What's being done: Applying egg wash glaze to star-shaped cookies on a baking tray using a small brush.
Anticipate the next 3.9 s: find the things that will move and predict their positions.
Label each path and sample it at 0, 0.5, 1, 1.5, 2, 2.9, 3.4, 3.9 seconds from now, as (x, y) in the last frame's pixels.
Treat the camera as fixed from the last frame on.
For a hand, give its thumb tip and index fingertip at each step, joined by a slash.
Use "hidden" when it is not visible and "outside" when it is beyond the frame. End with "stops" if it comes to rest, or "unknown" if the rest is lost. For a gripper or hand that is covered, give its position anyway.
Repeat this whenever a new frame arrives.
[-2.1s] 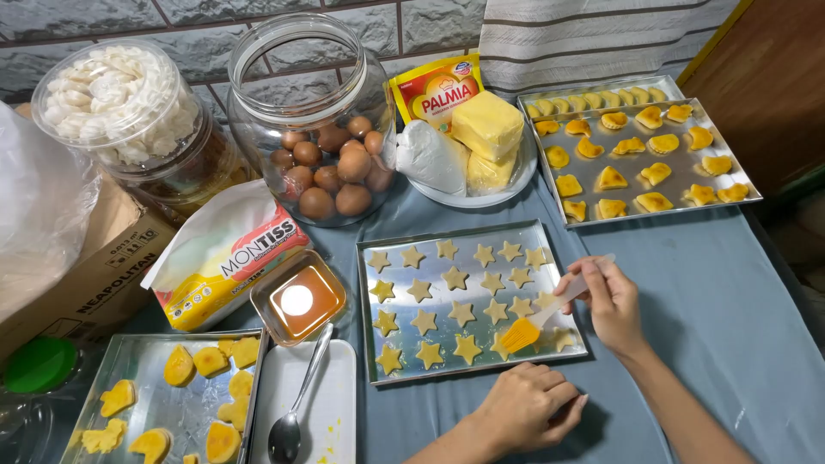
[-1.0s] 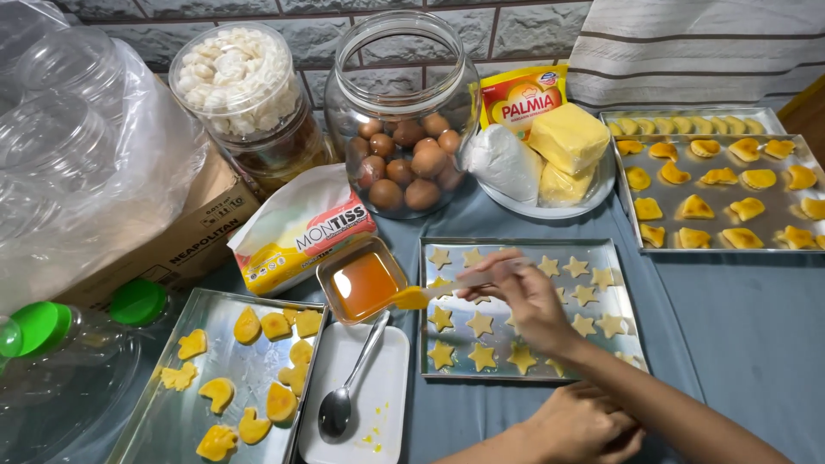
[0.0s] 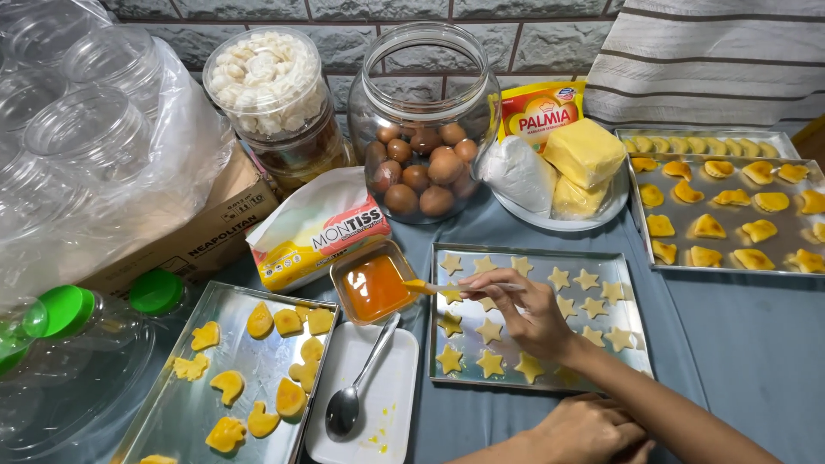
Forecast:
small pastry brush with yellow bristles and clear handle: (458, 291) (612, 288) (652, 351) (652, 351) (655, 344) (665, 351) stops
left hand: (649, 442)/(645, 437) (641, 446)/(620, 445) stops
right hand: (489, 292)/(471, 287) (682, 273)/(656, 276) (715, 319)/(688, 329) (709, 322)/(685, 331) (714, 320)/(688, 330) (722, 321)/(698, 331) (723, 323)/(699, 332) (729, 325)/(702, 333)

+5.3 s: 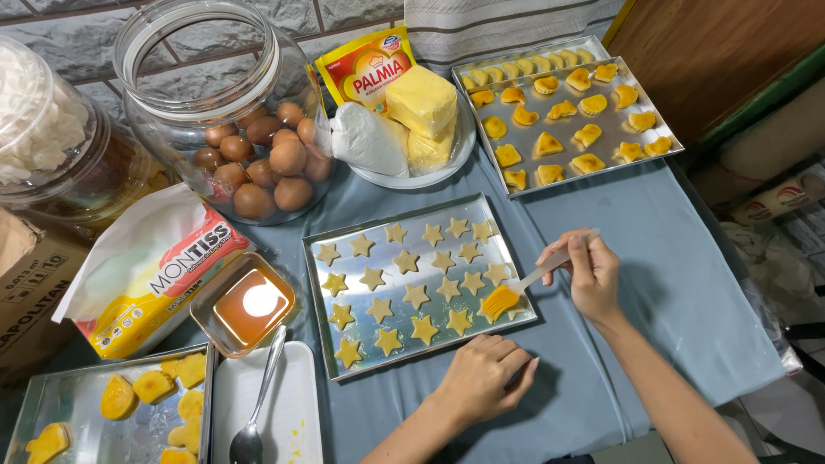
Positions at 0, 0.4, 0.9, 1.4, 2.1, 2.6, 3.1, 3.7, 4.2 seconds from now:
small pastry brush with yellow bristles and clear handle: (538, 273) (538, 272) (531, 281) (534, 278) (531, 282) (539, 276) (482, 250) (289, 300) (318, 297)
right hand: (574, 238)/(556, 252) (578, 237)/(559, 252) (566, 242)/(550, 257) (571, 242)/(555, 254) (564, 244)/(549, 258) (578, 237)/(562, 250) (536, 221)/(519, 230) (309, 309)/(304, 310) (334, 314)/(328, 310)

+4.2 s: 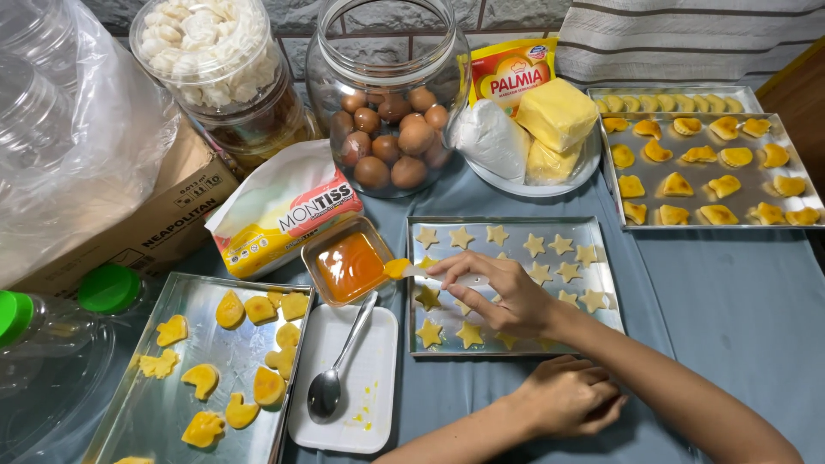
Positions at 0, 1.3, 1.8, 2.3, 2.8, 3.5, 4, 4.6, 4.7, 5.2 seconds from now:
small pastry brush with yellow bristles and clear handle: (441, 272) (631, 308) (633, 307) (663, 312) (668, 320) (674, 329) (656, 373) (647, 361) (652, 363) (659, 359)
right hand: (453, 291)/(446, 287) (678, 270)/(666, 282) (687, 270)/(670, 280) (712, 283)/(693, 292) (719, 298)/(698, 305) (717, 328)/(697, 323) (685, 407)/(658, 382) (669, 379)/(658, 371) (679, 376)/(681, 386) (685, 382)/(672, 370)

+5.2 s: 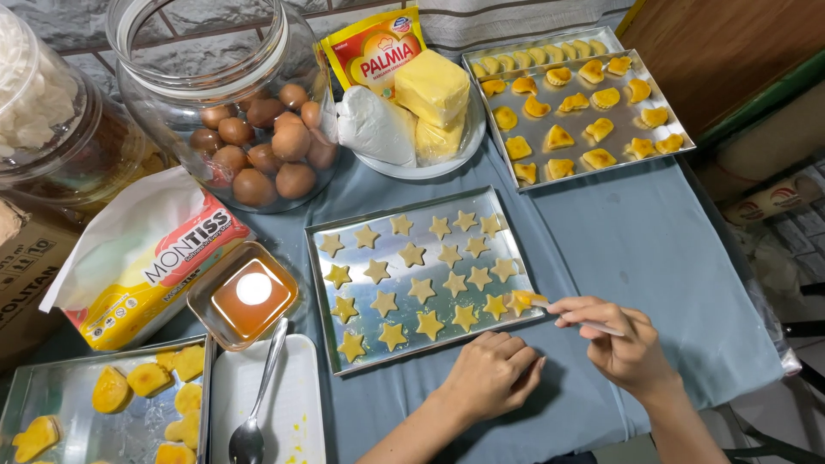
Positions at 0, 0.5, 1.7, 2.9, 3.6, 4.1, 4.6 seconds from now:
small pastry brush with yellow bristles and clear handle: (567, 316) (553, 320) (560, 315) (564, 308) (559, 309) (552, 312) (396, 300)
right hand: (591, 333)/(580, 323) (566, 332)/(554, 320) (586, 323)/(574, 319) (591, 321)/(570, 311) (590, 320)/(567, 310) (579, 315)/(557, 311) (437, 316)/(412, 305)

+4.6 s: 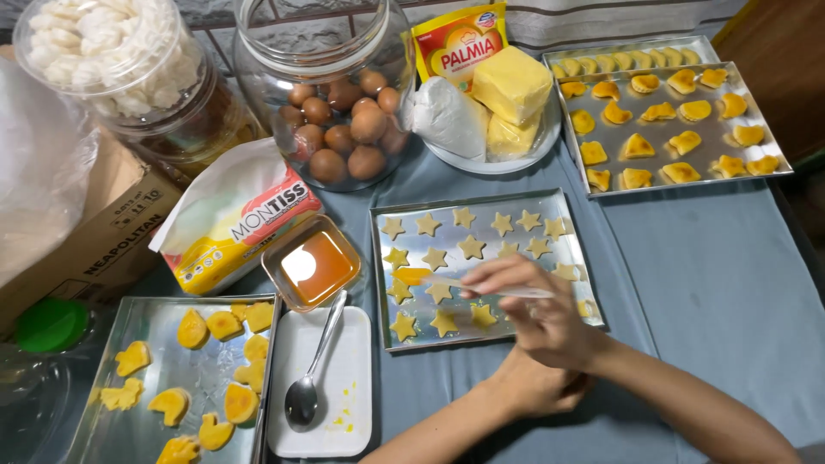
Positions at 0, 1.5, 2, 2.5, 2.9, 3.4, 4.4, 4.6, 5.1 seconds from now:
small pastry brush with yellow bristles and clear handle: (467, 285) (392, 281) (395, 278) (570, 259) (655, 319) (632, 330) (621, 334) (623, 340) (631, 345)
right hand: (507, 304)/(481, 292) (408, 306)/(397, 291) (417, 298)/(405, 287) (633, 240)/(611, 247) (702, 319)/(689, 315) (656, 343)/(643, 335) (636, 361)/(622, 342) (637, 367)/(627, 352) (656, 366)/(635, 357)

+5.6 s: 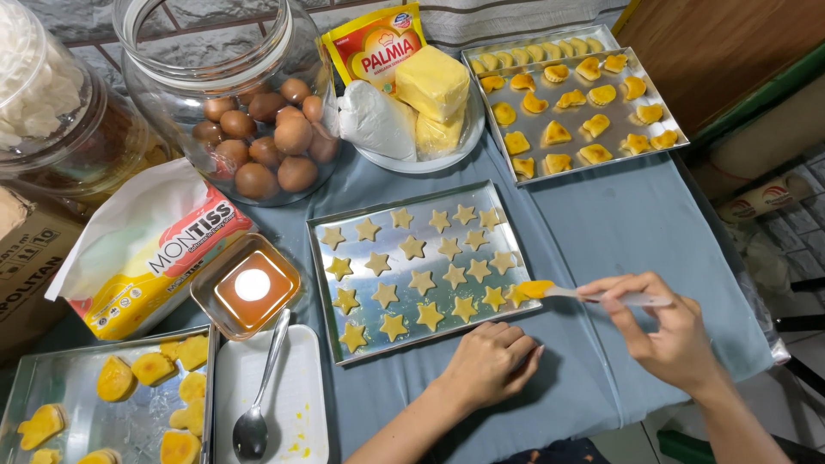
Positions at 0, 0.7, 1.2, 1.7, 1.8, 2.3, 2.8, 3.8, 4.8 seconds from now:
small pastry brush with yellow bristles and clear handle: (586, 295) (571, 280) (581, 276) (324, 275) (282, 272) (274, 275) (319, 279) (373, 238) (408, 250)
right hand: (605, 302)/(604, 304) (603, 271)/(618, 268) (614, 260)/(628, 263) (356, 261)/(352, 259) (308, 260)/(309, 262) (298, 273)/(296, 266) (345, 290)/(352, 276) (399, 207)/(415, 201) (417, 218)/(422, 211)

